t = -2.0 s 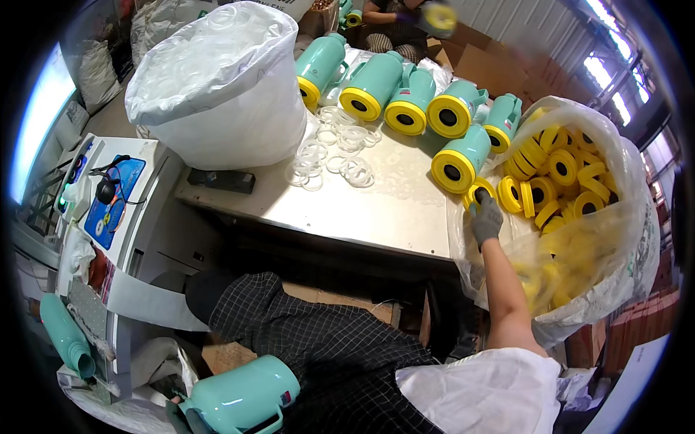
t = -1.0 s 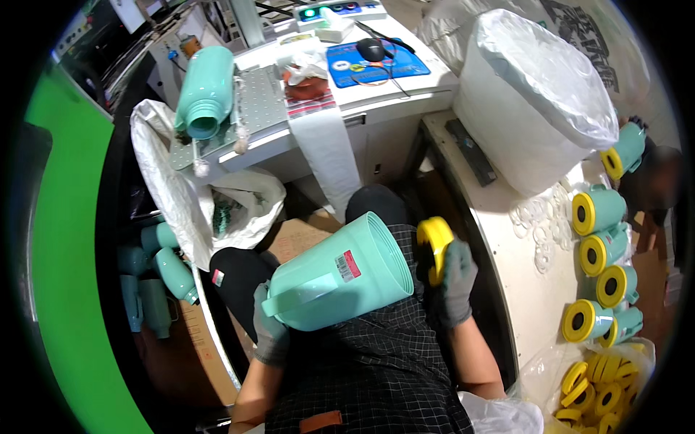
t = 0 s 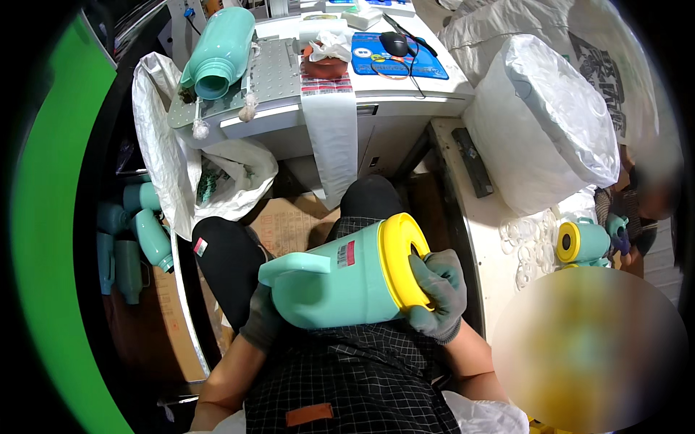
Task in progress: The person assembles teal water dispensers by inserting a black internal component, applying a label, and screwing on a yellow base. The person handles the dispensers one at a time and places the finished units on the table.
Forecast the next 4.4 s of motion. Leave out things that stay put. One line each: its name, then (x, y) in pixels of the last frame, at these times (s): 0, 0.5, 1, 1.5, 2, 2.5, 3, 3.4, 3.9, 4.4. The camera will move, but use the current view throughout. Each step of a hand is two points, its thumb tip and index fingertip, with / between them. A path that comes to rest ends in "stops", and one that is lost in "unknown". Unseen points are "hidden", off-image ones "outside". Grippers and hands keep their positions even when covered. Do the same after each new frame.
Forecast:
teal dispenser body: (335, 278) (363, 277) (600, 253) hidden hidden hidden hidden hidden hidden hidden
yellow round base: (406, 264) (423, 238) (569, 260) hidden hidden hidden hidden hidden hidden hidden
teal dispenser body: (153, 239) (153, 239) (153, 239) (153, 239) (153, 239) (153, 239) (153, 239) (153, 239) (147, 250) (274, 266)
strip of red barcode labels: (330, 130) (330, 130) (330, 130) (334, 117) (328, 98) (350, 145) (345, 117) (330, 112) stops
red-brown roll stuffed with white paper: (324, 63) (324, 63) (324, 63) (324, 63) (333, 37) (335, 47) (330, 56) stops
left hand: (267, 270)/(293, 261) (287, 296)/(275, 267) (367, 233)/(345, 181) (332, 140)/(323, 134) (340, 153)/(333, 166) (355, 239)/(344, 247) (321, 191)/(303, 184) (174, 198)/(157, 194) (161, 253)/(155, 250) (220, 298)/(219, 270)
right hand: (391, 312)/(409, 266) (441, 246)/(420, 249) (580, 286)/(577, 275) (343, 90)/(372, 58) (315, 51)/(345, 26) (318, 60)/(347, 32) (330, 238)/(331, 229) (317, 219)/(315, 207) (299, 284)/(295, 267) (363, 269)/(364, 194)

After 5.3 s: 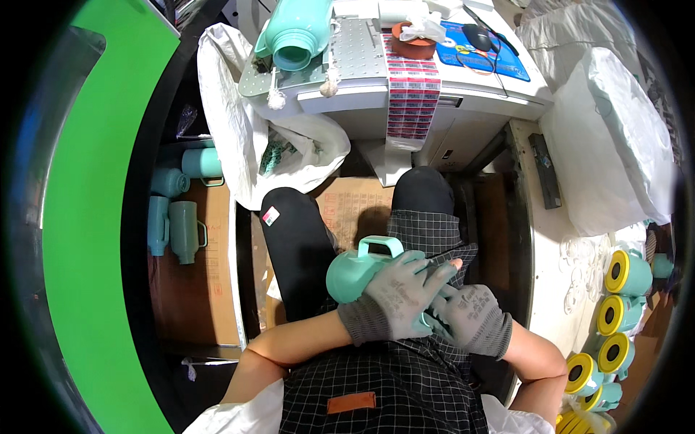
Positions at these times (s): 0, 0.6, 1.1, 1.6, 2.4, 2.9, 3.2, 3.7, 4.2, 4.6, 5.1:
teal dispenser body: (367, 278) (355, 290) (323, 255) (354, 271) (376, 256) (374, 257) (367, 253) (380, 259) (406, 292) (396, 299) (393, 279)
translucent white ring: hidden hidden hidden (568, 254) (393, 258) (383, 251) hidden hidden hidden hidden hidden
left hand: (433, 328)/(454, 265) (388, 328)/(393, 265) (317, 296)/(276, 211) (345, 298)/(348, 230) (386, 293)/(386, 267) (374, 292)/(384, 266) (356, 271)/(366, 246) (364, 263)/(371, 246) (434, 338)/(438, 296) (391, 342)/(409, 274) (395, 319)/(383, 254)
right hand: (434, 323)/(431, 303) (341, 173)/(360, 129) (483, 220)/(492, 220) (563, 253)/(569, 248) (401, 288)/(404, 271) (385, 306)/(387, 279) (364, 302)/(369, 280) (370, 307)/(384, 291) (465, 317)/(464, 290) (466, 273)/(476, 266) (504, 251)/(519, 235)

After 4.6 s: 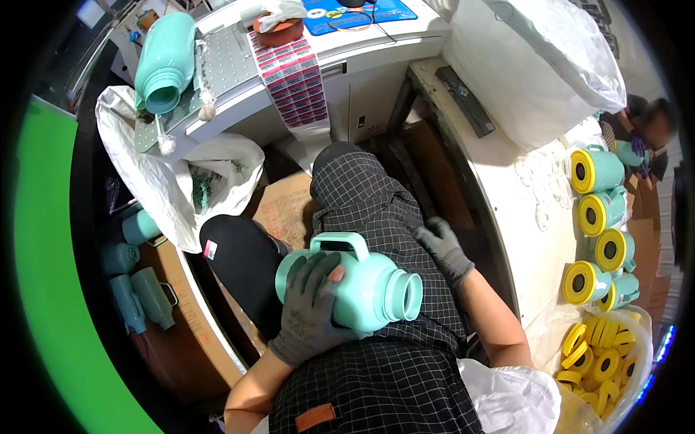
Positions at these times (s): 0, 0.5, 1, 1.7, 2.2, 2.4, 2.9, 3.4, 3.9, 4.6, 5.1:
teal dispenser body: (166, 60) (166, 60) (166, 60) (166, 60) (166, 60) (166, 60) (166, 60) (136, 243) (263, 303) (301, 278) (327, 262)
teal dispenser body: (350, 289) (338, 271) (348, 225) (298, 255) (299, 258) (298, 258) (371, 163) (241, 35) (161, 61) (156, 70) (156, 70)
small red barcode label: (210, 250) (210, 250) (210, 250) (219, 258) (249, 260) (267, 245) (360, 103) (186, 19) hidden hidden hidden
left hand: (365, 330)/(345, 264) (360, 307)/(314, 253) (227, 275)/(205, 271) (219, 266)/(221, 268) (250, 259)/(249, 264) (236, 267)/(219, 266) (207, 145)/(169, 119) (215, 304)/(163, 298) (299, 303)/(253, 264) (281, 277)/(250, 235) (318, 257)/(295, 204)
right hand: (418, 230)/(426, 219) (444, 196)/(455, 174) (413, 270)/(403, 213) (349, 311)/(345, 234) (349, 314)/(343, 237) (351, 306)/(346, 230) (432, 242)/(432, 172) (271, 98)/outside (169, 114)/(148, 74) (503, 208)/(537, 196) (572, 274)/(591, 288)

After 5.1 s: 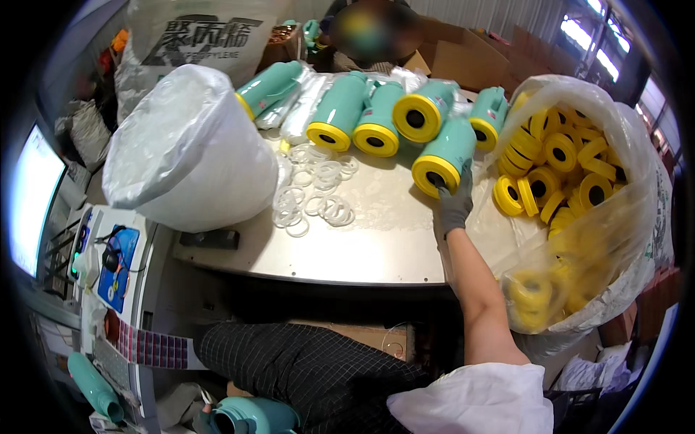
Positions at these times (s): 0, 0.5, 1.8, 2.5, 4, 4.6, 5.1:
teal dispenser body: (255, 417) (256, 414) (203, 429) (322, 75) hidden hidden hidden
yellow round base: (507, 195) (506, 196) (176, 389) (323, 122) hidden hidden hidden
left hand: (243, 421)/(205, 407) (253, 415)/(215, 396) outside (246, 425)/(209, 425) outside outside outside
right hand: (438, 184)/(467, 162) (495, 205)/(505, 191) (211, 373)/(201, 357) (338, 135)/(328, 121) (237, 391)/(241, 391) (244, 401)/(243, 399) (215, 429)/(208, 426)

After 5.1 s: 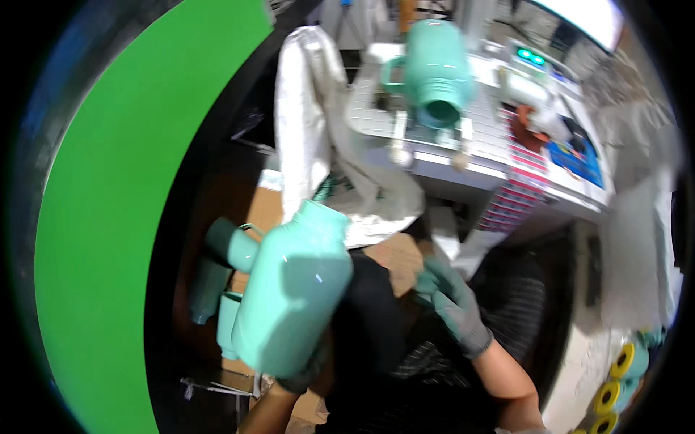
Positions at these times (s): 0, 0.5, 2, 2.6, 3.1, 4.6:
teal dispenser body: (291, 291) (478, 353) (448, 380) (469, 392) (509, 387) (525, 372)
translucent white ring: hidden hidden hidden hidden (587, 378) (497, 355)
left hand: (323, 338)/(318, 319) (399, 376)/(405, 361) (480, 413)/(512, 366) (454, 422)/(487, 377) (463, 385)/(498, 341) (471, 388)/(497, 366)
right hand: (437, 294)/(427, 272) (504, 353)/(513, 317) (484, 409)/(490, 397) (485, 304)/(506, 273) (580, 377)/(579, 379) (488, 385)/(503, 363)

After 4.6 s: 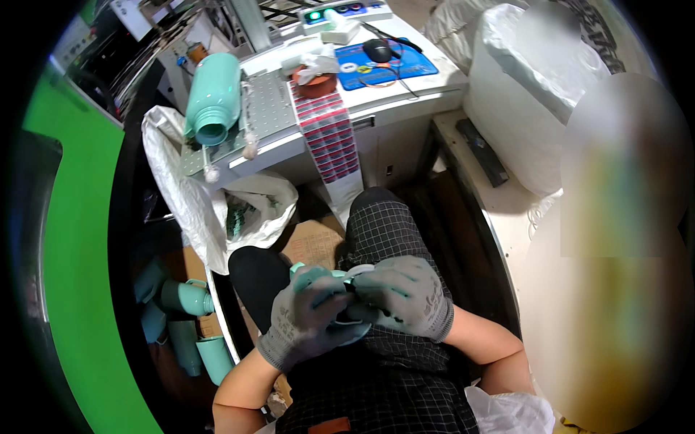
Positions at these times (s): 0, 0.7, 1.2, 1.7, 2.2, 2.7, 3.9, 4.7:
teal dispenser body: (345, 291) (360, 311) (348, 309) (351, 308) (340, 305) (337, 308) (398, 310) (415, 232)
left hand: (356, 324)/(353, 295) (362, 324)/(359, 300) (358, 330)/(358, 314) (359, 329)/(359, 307) (357, 334)/(341, 316) (327, 294)/(327, 282) (381, 296)/(372, 260) (311, 157)/(305, 152)
right hand: (360, 316)/(359, 290) (366, 336)/(368, 317) (380, 321)/(369, 313) (363, 339)/(356, 313) (366, 344)/(357, 315) (337, 342)/(346, 319) (455, 299)/(440, 293) (429, 305)/(468, 256)

